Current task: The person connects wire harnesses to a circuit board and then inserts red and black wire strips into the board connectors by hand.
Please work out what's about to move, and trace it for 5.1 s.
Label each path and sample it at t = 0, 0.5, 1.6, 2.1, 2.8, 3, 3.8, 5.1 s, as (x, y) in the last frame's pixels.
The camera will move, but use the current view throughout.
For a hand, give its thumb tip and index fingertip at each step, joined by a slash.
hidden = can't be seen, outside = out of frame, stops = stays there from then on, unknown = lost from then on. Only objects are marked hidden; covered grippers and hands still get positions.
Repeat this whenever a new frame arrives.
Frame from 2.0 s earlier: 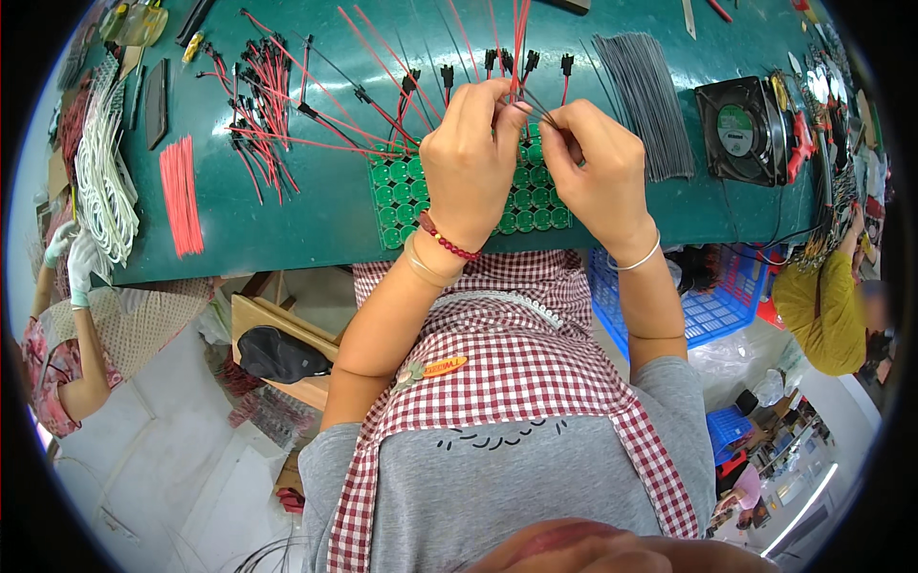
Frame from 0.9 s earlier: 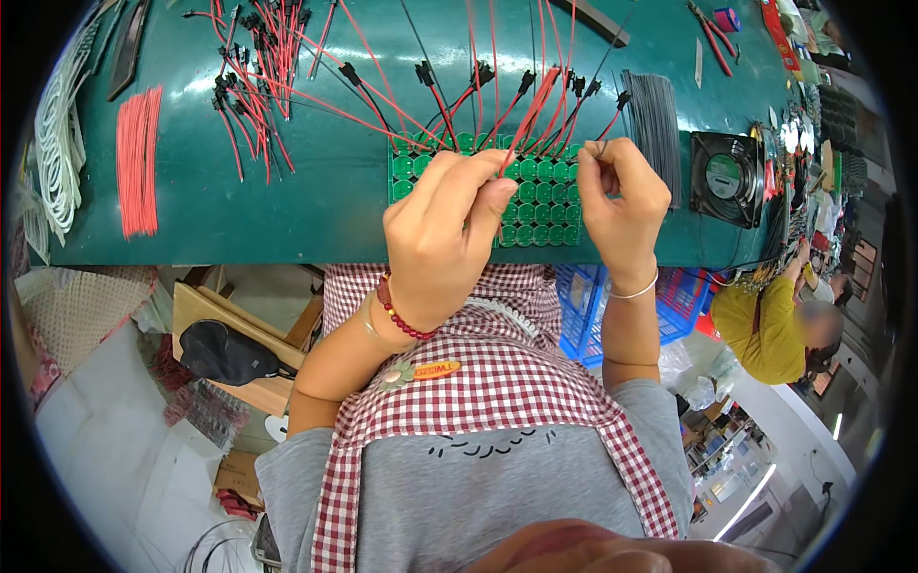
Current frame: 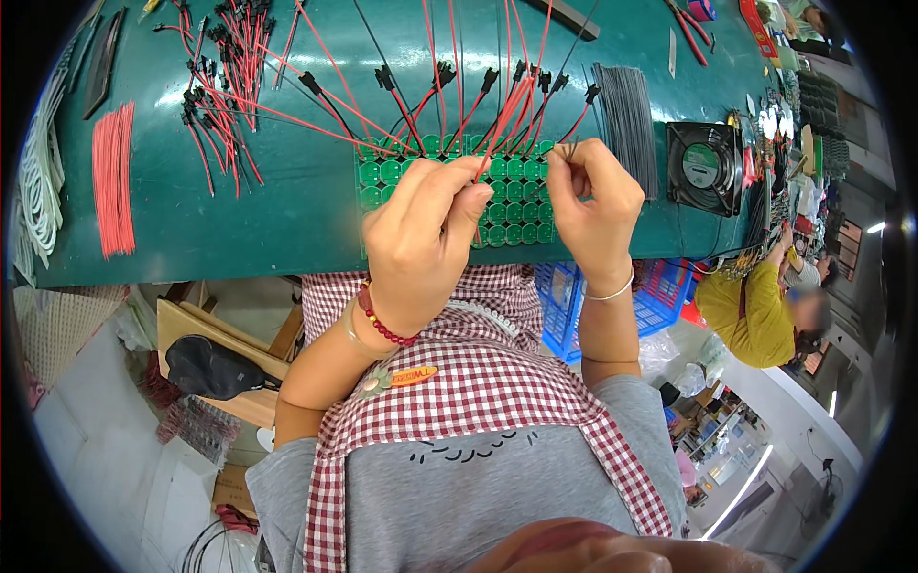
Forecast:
bunch of thin red wires: (503, 123) (508, 124) (531, 105) (510, 113) (508, 116) (508, 114) (500, 112) (452, 121)
thin dark gray wire: (568, 148) (565, 149) (611, 154) (616, 157) (607, 142) (605, 141) (606, 140) hidden
left hand: (486, 183)/(476, 162) (488, 186)/(481, 164) (526, 142)/(519, 131) (519, 146)/(513, 132) (521, 151)/(512, 137) (522, 148)/(513, 137) (515, 152)/(505, 139) (485, 158)/(472, 154)
right hand: (555, 157)/(564, 160) (553, 161)/(559, 160) (580, 155)/(590, 152) (580, 157)/(595, 172) (566, 150)/(583, 165) (566, 149)/(582, 165) (565, 149)/(584, 166) (506, 99)/(541, 104)

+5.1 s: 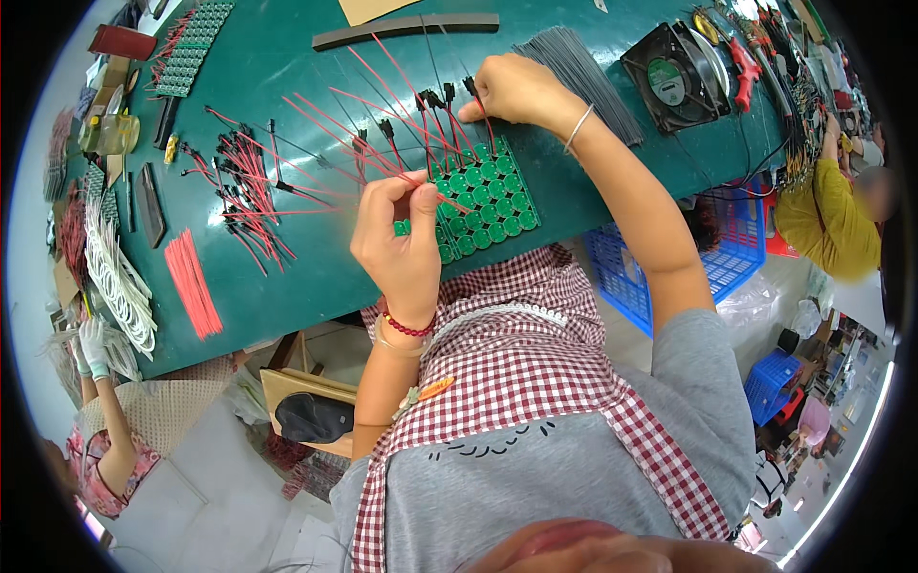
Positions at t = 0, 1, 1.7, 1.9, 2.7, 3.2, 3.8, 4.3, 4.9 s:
bunch of thin red wires: (390, 166) (463, 121) (473, 120) (473, 121) (458, 107) (478, 101) (486, 97) stops
thin dark gray wire: hidden (544, 117) (546, 112) (546, 112) (546, 112) (545, 112) (512, 106) (513, 109) (489, 100)
left hand: (429, 181)/(419, 182) (465, 136)/(459, 129) (466, 134)/(460, 127) (466, 135)/(460, 127) (471, 134)/(456, 147) (486, 133)/(473, 138) stops
right hand: (463, 117)/(498, 105) (551, 106)/(542, 99) (547, 110)/(538, 103) unknown

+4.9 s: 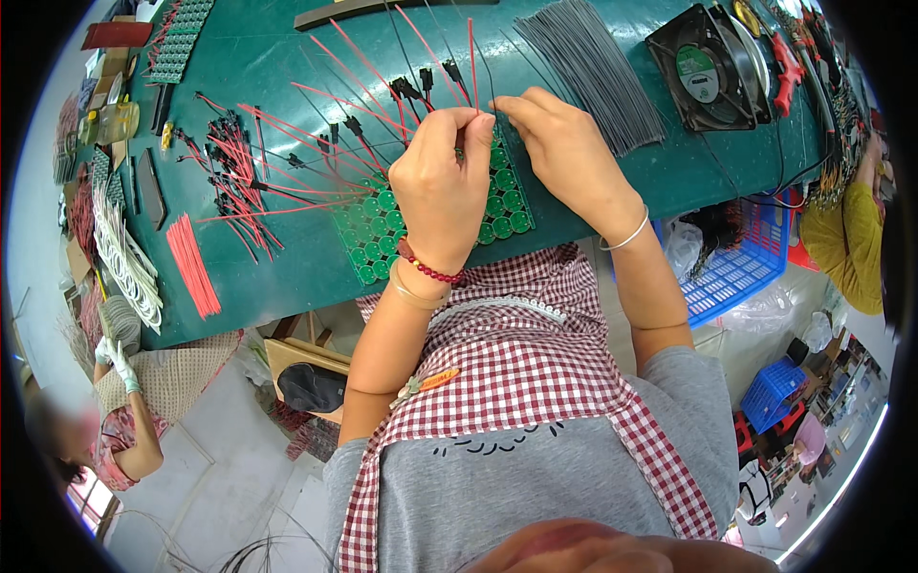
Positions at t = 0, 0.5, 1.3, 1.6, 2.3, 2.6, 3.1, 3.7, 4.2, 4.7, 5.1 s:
bunch of thin red wires: (475, 82) (473, 83) (451, 76) stops
red-black harness with black plug: hidden hidden hidden hidden (225, 221) (262, 282) (324, 274) (370, 206) (368, 194) (367, 198) (358, 211)
red-black harness with black plug: hidden hidden hidden hidden hidden hidden (347, 273) (282, 264) (301, 254) stops
red-black harness with black plug: hidden hidden hidden hidden hidden hidden hidden (291, 281) (310, 273) stops
left hand: (485, 115)/(470, 121) (487, 115)/(473, 124) (453, 170)/(440, 183) (230, 229)/(229, 234) (240, 220)/(239, 220) (280, 272)/(299, 273) (359, 274)/(379, 281) (290, 261)/(309, 248) (306, 251)/(328, 246) (308, 251)/(330, 247) (308, 254)/(325, 241)
right hand: (516, 125)/(501, 105) (522, 133)/(500, 110) (524, 145)/(504, 125) (550, 134)/(522, 103) (464, 235)/(442, 215) (344, 273)/(340, 255) (351, 233)/(352, 251) (381, 208)/(385, 204) (381, 198)/(385, 195) (380, 200)/(382, 196) (372, 206)/(375, 202)

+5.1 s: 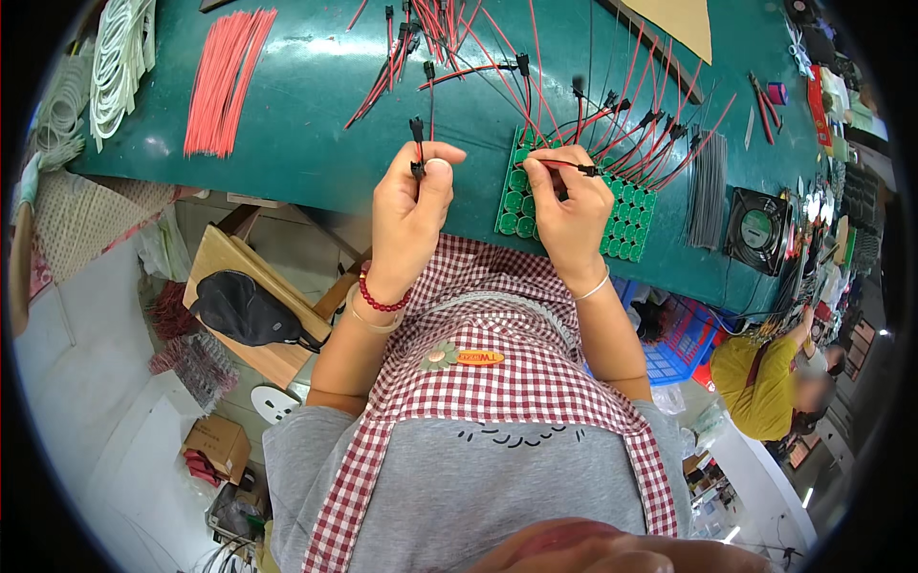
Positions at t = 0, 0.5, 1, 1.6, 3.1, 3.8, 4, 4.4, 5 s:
red-black harness with black plug: (555, 162) (503, 150) (503, 150) (540, 134) (511, 141) stops
red-black harness with black plug: (420, 149) (521, 216) (591, 165) (584, 165) (577, 166) (573, 142) stops
red-black harness with black plug: hidden hidden hidden hidden hidden (543, 210) (572, 237) (594, 230) (599, 174)
red-black harness with black plug: (417, 176) (479, 236) (463, 201) (481, 164) (464, 180) (485, 229) (500, 278) (497, 254) (476, 235)
left hand: (439, 158)/(457, 157) (511, 222)/(518, 237) (500, 193)/(511, 216) (514, 162)/(527, 153) (488, 183)/(505, 167) (513, 223)/(511, 228) (520, 265)/(516, 268) (533, 253)/(522, 258) (514, 225)/(516, 223)
right hand: (530, 160)/(534, 159) (522, 187)/(527, 183) (558, 175)/(554, 168) (555, 167)/(554, 163) (552, 169)/(550, 166) (564, 188)/(560, 190) (573, 202)/(568, 214) (552, 249)/(547, 240) (575, 169)/(579, 170)

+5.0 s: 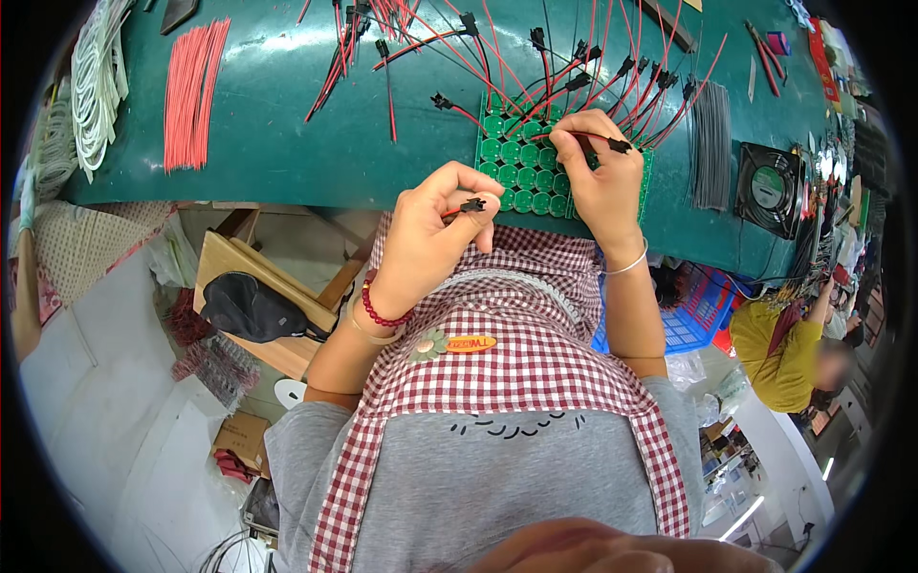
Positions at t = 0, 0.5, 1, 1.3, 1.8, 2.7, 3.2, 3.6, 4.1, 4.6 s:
red-black harness with black plug: (579, 135) (576, 151) (575, 159) (573, 166) (572, 172) (522, 97) stops
red-black harness with black plug: (452, 213) (451, 213) (451, 213) (453, 214) (453, 215) (507, 211) (603, 158) (597, 134) (591, 131) (608, 184)
left hand: (491, 199)/(494, 196) (492, 197)/(494, 198) (491, 197)/(494, 201) (493, 197)/(496, 202) (494, 197)/(497, 204) (516, 219)/(532, 215) (470, 171)/(466, 171) (557, 136)/(545, 136) (541, 166)/(530, 183) (557, 181)/(539, 188)
right hand: (555, 133)/(561, 133) (554, 140)/(561, 136) (551, 145)/(556, 139) (548, 150)/(554, 140) (550, 161)/(555, 147) (500, 232)/(494, 229) (584, 168)/(579, 156) (572, 136)/(568, 129) (568, 138)/(567, 133) (581, 173)/(589, 166)

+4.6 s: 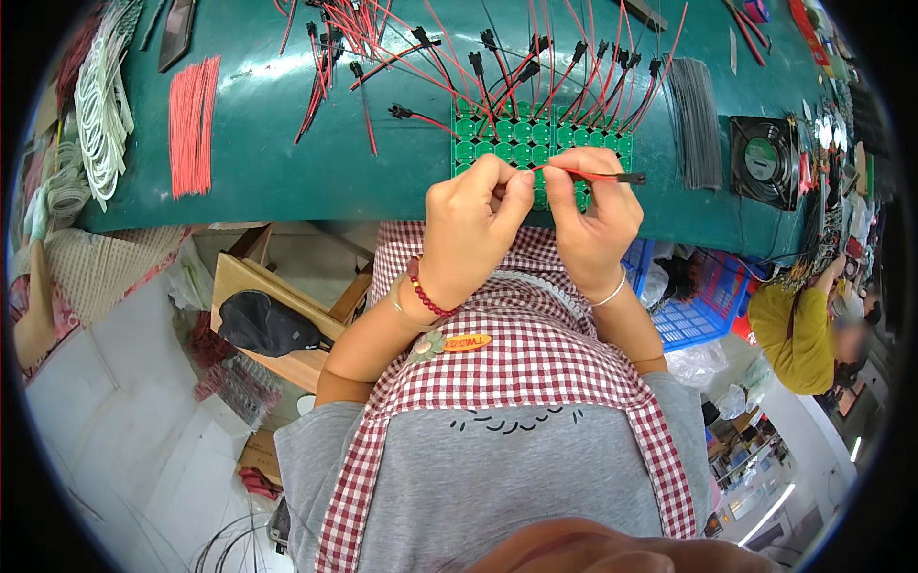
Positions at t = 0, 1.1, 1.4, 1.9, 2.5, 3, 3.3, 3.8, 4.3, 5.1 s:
red-black harness with black plug: (579, 172) (559, 131) (560, 129) (547, 120) (543, 106) stops
red-black harness with black plug: (366, 109) (361, 96) (359, 93) (330, 120) (514, 243) (583, 129) (578, 130) (572, 140) (567, 150) (562, 147)
pair of red-black harnesses with black plugs: (313, 97) (313, 97) (313, 97) (313, 97) (313, 97) (331, 67) (311, 89) (335, 132) (494, 169) (498, 177)
left hand: (530, 175)/(515, 185) (376, 96)/(357, 107) (362, 101)/(350, 108) (333, 127)/(342, 108) (494, 235)/(490, 213) (352, 75)/(334, 85) (317, 88)/(308, 100) (323, 160)/(324, 146) (479, 186)/(488, 186) (489, 193)/(488, 190)
right hand: (552, 165)/(558, 157) (539, 139)/(541, 136) (540, 135)/(542, 133) (526, 139)/(536, 138) (509, 278)/(494, 264) (555, 140)/(558, 138) (556, 140)/(558, 138) (556, 139)/(558, 136) (554, 145)/(554, 138) (550, 144)/(558, 146)

